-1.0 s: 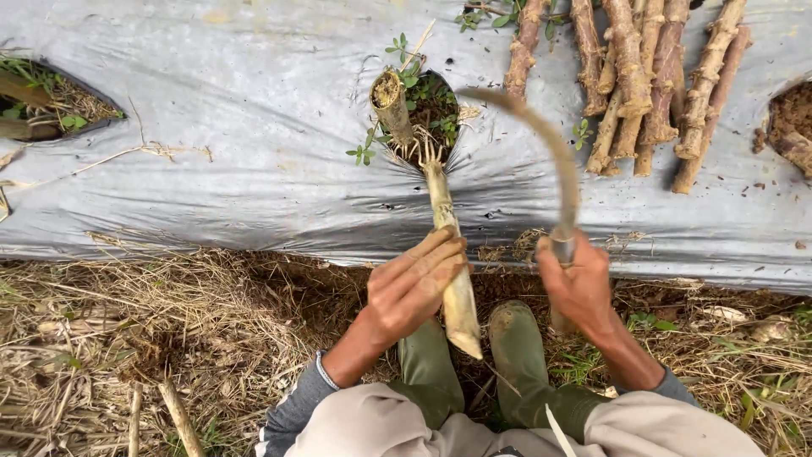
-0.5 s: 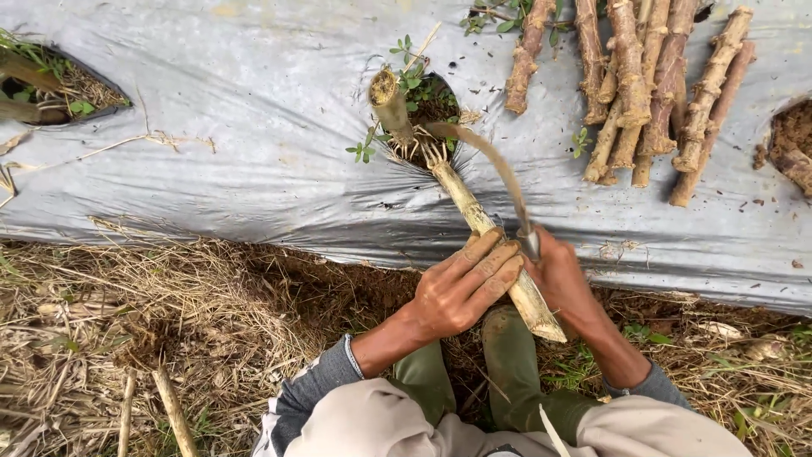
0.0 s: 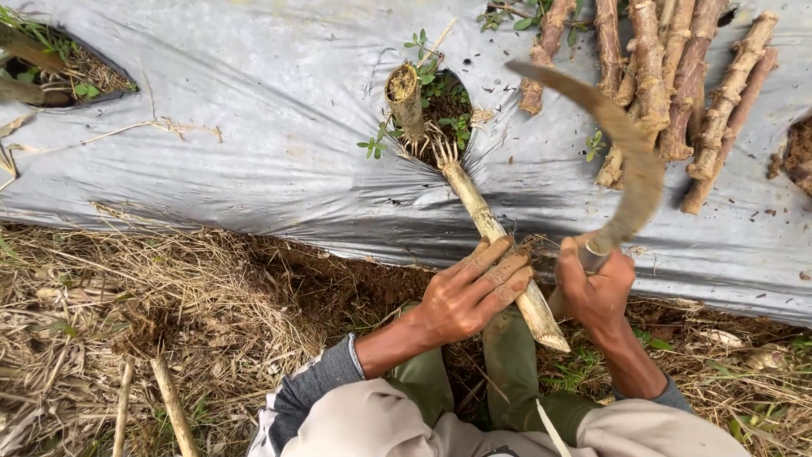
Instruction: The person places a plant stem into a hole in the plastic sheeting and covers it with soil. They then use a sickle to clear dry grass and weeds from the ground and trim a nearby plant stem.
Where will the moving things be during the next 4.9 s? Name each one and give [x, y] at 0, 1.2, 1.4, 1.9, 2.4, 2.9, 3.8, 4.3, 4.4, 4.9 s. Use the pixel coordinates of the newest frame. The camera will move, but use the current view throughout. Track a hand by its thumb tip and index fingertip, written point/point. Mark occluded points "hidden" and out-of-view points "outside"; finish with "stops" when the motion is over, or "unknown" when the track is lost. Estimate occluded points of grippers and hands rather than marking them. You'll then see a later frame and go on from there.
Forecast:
curved sickle with wooden handle: [638, 201] [522, 211] [521, 215] [528, 218] [545, 216] [502, 223] [500, 231] [484, 235] stops
pale dry stalk with roots: [495, 239] [312, 172] [312, 172] [369, 237] [383, 243] [406, 248] [413, 265] [405, 265] [404, 267] [404, 277]
left hand: [516, 284]/[534, 275] [379, 218]/[362, 221] [397, 190]/[367, 158] [400, 212]/[376, 233] [392, 225]/[386, 245] [396, 235]/[405, 261] [400, 230]/[406, 260] [401, 238]/[413, 247] [398, 236]/[415, 250] [386, 246]/[409, 274]
right hand: [559, 253]/[555, 262] [522, 262]/[525, 270] [523, 265]/[526, 270] [518, 269]/[521, 271] [525, 268]/[525, 265] [502, 274]/[502, 271] [491, 279]/[493, 282] [503, 277]/[515, 269] [501, 275]/[510, 268] [490, 279]/[496, 278]

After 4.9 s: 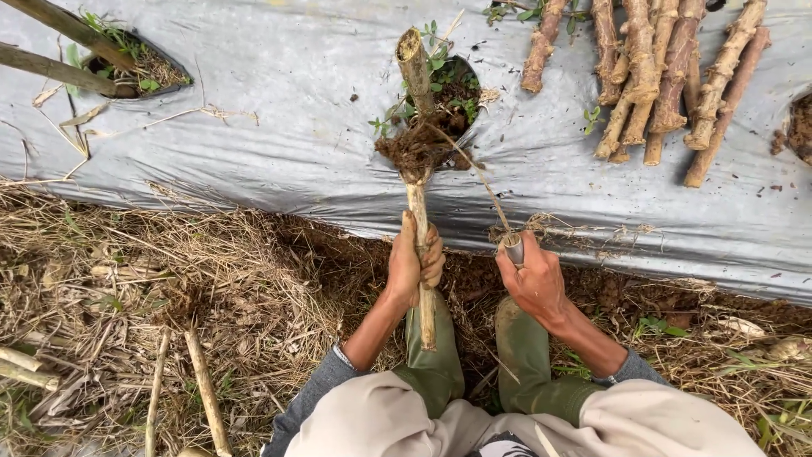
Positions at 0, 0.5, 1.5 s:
curved sickle with wooden handle: [497, 207] [376, 240] [330, 238]
pale dry stalk with roots: [420, 236] [347, 266] [299, 273]
left hand: [405, 216]/[425, 242] [356, 267]/[351, 244] [338, 284]/[338, 280]
right hand: [503, 252]/[509, 252] [403, 268]/[411, 255] [353, 266]/[359, 258]

